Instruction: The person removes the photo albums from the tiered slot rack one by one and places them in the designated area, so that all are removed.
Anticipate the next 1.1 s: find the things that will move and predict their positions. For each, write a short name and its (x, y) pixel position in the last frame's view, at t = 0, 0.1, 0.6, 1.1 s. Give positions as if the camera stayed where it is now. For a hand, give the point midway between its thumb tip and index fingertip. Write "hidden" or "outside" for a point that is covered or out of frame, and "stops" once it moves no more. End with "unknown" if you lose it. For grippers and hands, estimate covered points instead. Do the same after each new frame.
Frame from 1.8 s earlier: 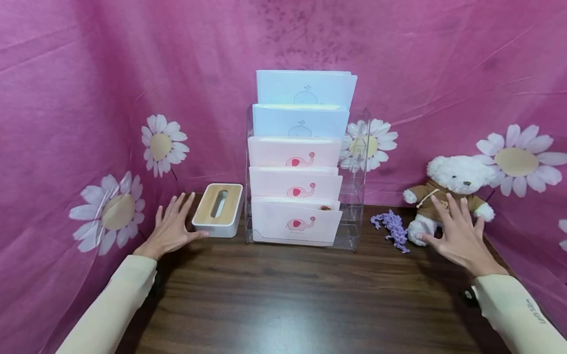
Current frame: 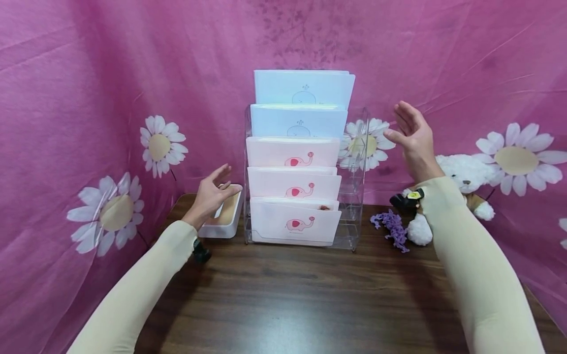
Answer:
left hand: (237, 176) (241, 175) (250, 177) (251, 180)
right hand: (401, 115) (395, 110) (375, 94) (360, 83)

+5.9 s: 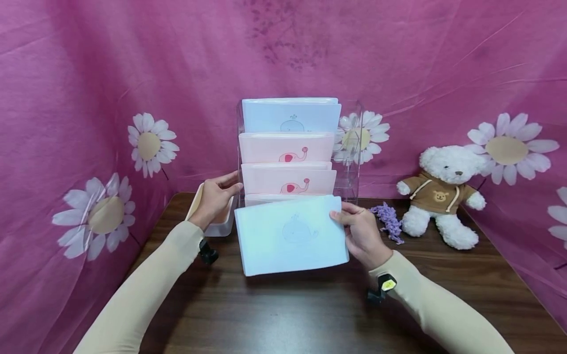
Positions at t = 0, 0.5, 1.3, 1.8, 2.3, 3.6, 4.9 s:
light blue photo album with whale: (292, 234) (284, 256) (276, 267) (274, 270) stops
right hand: (337, 208) (323, 230) (317, 248) (318, 254) (318, 253) (336, 227) (352, 104)

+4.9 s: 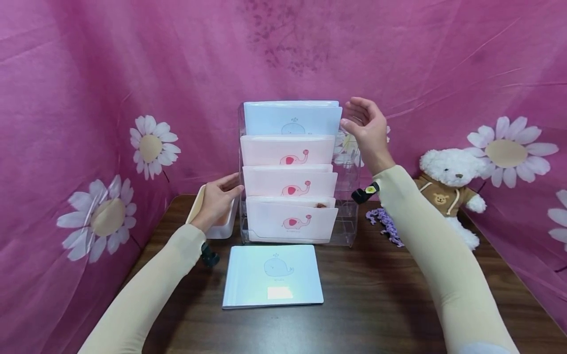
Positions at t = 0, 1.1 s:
right hand: (353, 107) (328, 112)

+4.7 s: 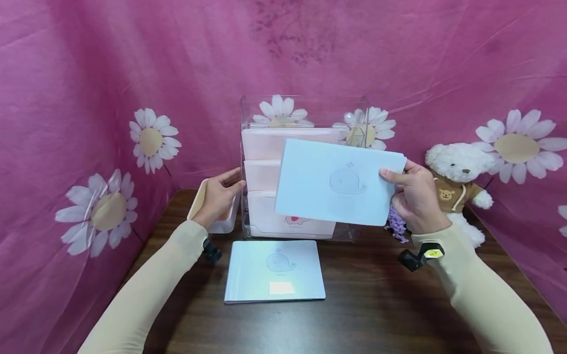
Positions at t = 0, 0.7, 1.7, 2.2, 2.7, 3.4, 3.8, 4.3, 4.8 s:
light blue photo album with whale: (338, 183) (349, 226) hidden hidden (372, 264) (371, 269) (364, 270) stops
right hand: (389, 163) (396, 204) unknown

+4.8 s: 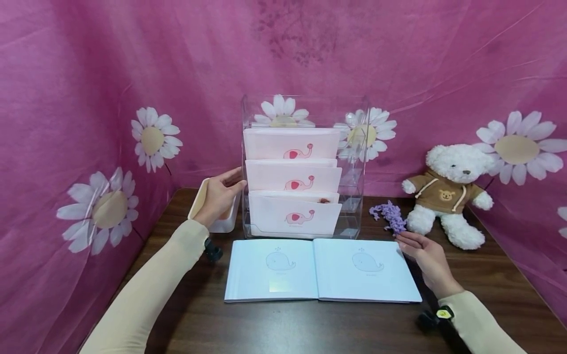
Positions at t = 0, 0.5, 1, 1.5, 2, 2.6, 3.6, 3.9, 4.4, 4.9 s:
right hand: (408, 238) (430, 208) (432, 164) (421, 129) (401, 116) (370, 106) (329, 124) (325, 129) stops

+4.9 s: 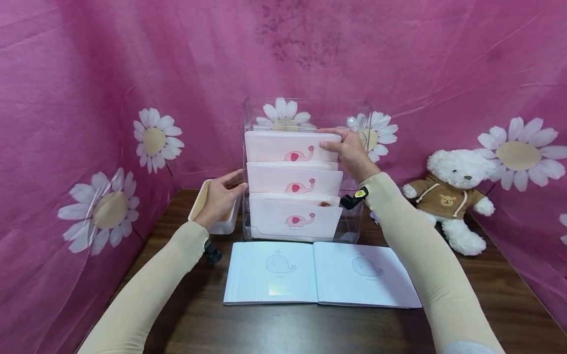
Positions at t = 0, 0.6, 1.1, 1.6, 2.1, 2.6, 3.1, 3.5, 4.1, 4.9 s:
pink photo album with elephant: (293, 150) (294, 150) (298, 149) (305, 142) (312, 131) (324, 123) (336, 128) (348, 135) (380, 153) (419, 191)
right hand: (324, 136) (326, 134) (330, 130) (339, 120) (351, 108) (367, 101) (385, 108) (400, 115) (439, 138) (483, 175)

